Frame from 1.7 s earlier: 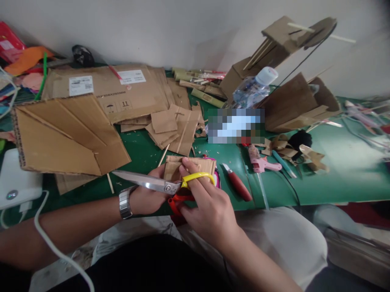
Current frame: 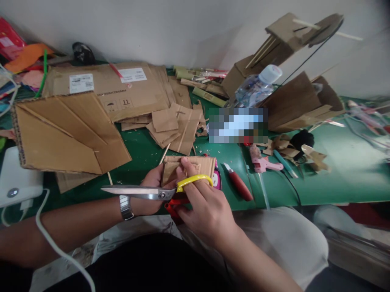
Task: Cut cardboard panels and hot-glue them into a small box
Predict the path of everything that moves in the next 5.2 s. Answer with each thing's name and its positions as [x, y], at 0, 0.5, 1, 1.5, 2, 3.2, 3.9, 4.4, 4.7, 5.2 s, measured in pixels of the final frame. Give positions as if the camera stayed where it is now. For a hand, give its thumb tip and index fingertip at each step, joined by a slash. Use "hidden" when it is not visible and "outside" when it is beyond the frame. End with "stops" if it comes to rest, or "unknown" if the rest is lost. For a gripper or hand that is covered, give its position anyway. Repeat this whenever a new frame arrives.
scissors with red and yellow handles: [167, 195] [166, 196] [200, 176] [213, 172] [190, 193] [189, 183] stops
small rectangular cardboard panel: [182, 170] [181, 170] [176, 164] [169, 146] [160, 135] [168, 145] stops
left hand: [190, 185]/[184, 167] [188, 184]/[186, 166] [178, 162]/[176, 158] [161, 143]/[152, 155] [155, 136]/[147, 141] [166, 145]/[163, 145] [166, 145]/[162, 145] [164, 145]/[160, 145] [164, 144]/[161, 146] [168, 147]/[164, 143]
right hand: [188, 198]/[174, 169] [189, 197]/[174, 170] [187, 186]/[187, 171] [205, 182]/[190, 179] [190, 210]/[175, 208] [191, 194]/[178, 196] stops

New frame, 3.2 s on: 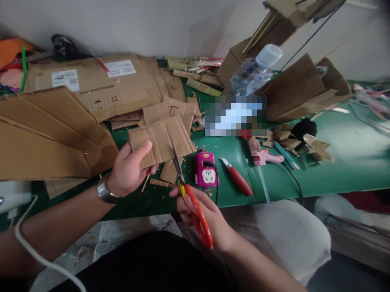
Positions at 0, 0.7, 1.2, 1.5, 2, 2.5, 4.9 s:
left hand: [156, 142]/[154, 142] [156, 143]/[152, 143] [154, 143]/[150, 143] [154, 142]/[151, 144] [158, 145]/[155, 140] [160, 147]/[156, 141] [162, 148]/[155, 142]
right hand: [183, 194]/[172, 195] [184, 192]/[174, 197] [182, 193]/[176, 198] [182, 192]/[174, 199] [182, 191]/[173, 197] [180, 193]/[171, 194] [176, 185]/[175, 196]

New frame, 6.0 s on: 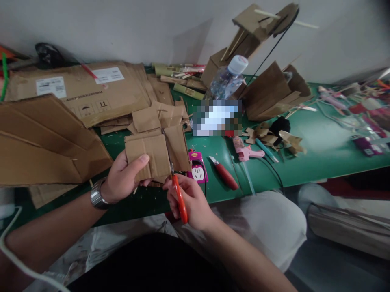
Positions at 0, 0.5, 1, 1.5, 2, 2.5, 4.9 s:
scissors with red and yellow handles: [174, 174] [174, 171] [195, 163] [214, 165] [214, 163] [176, 180] [198, 173]
small rectangular cardboard panel: [149, 157] [148, 156] [164, 183] [169, 176] [164, 172] [162, 184] [164, 192]
left hand: [151, 154]/[149, 152] [152, 155]/[150, 154] [164, 184]/[167, 179] [164, 190]/[166, 185] [165, 173]/[167, 175] [171, 180]/[165, 184] [163, 193]/[173, 182]
right hand: [166, 177]/[166, 190] [165, 176]/[170, 189] [172, 181]/[180, 172] [185, 170]/[192, 172] [181, 183]/[190, 162] [168, 198]/[169, 162] [173, 188]/[175, 189]

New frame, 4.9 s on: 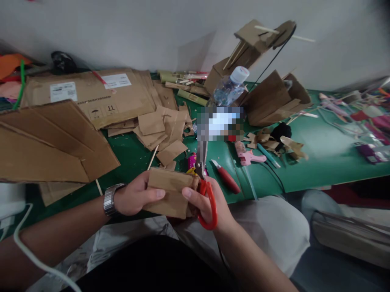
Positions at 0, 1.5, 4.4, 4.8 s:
scissors with red and yellow handles: [202, 175] [199, 170] [214, 179] [248, 181]
small rectangular cardboard panel: [169, 193] [153, 158] [154, 153] [155, 153]
left hand: [168, 193]/[177, 184] [150, 152]/[148, 156] [158, 150]/[157, 159] [157, 149]/[156, 157]
right hand: [178, 188]/[179, 190] [183, 180]/[178, 180] [193, 185]/[196, 176] [212, 179]/[227, 180]

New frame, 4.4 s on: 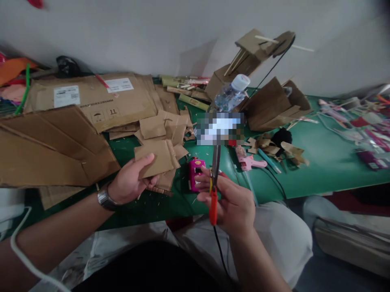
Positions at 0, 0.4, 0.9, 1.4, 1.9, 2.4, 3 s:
scissors with red and yellow handles: [214, 185] [249, 188] [205, 184] [196, 190] [184, 194] stops
right hand: [194, 191]/[196, 182] [212, 185]/[228, 186] [211, 193]/[192, 180] [196, 202]/[184, 194] [181, 215]/[172, 204] unknown

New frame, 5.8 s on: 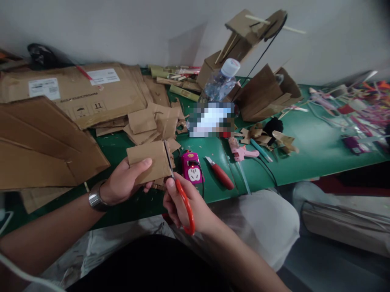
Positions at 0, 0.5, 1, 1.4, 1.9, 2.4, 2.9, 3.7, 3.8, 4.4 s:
scissors with red and yellow handles: [174, 177] [174, 177] [179, 171] [161, 179] [230, 162] [235, 170] [223, 165] [222, 163] [221, 161] [218, 171]
small rectangular cardboard panel: [149, 161] [146, 162] [144, 162] [129, 156] [117, 141] [131, 143] [131, 141] [108, 129] [106, 129] [109, 131]
right hand: [165, 175]/[166, 190] [166, 174]/[165, 188] [171, 170]/[174, 184] [159, 189]/[159, 168] [233, 171]/[226, 150] [239, 175]/[234, 164] [229, 170]/[227, 159] [226, 164]/[226, 158] [225, 163]/[226, 158] [158, 140]/[134, 122]

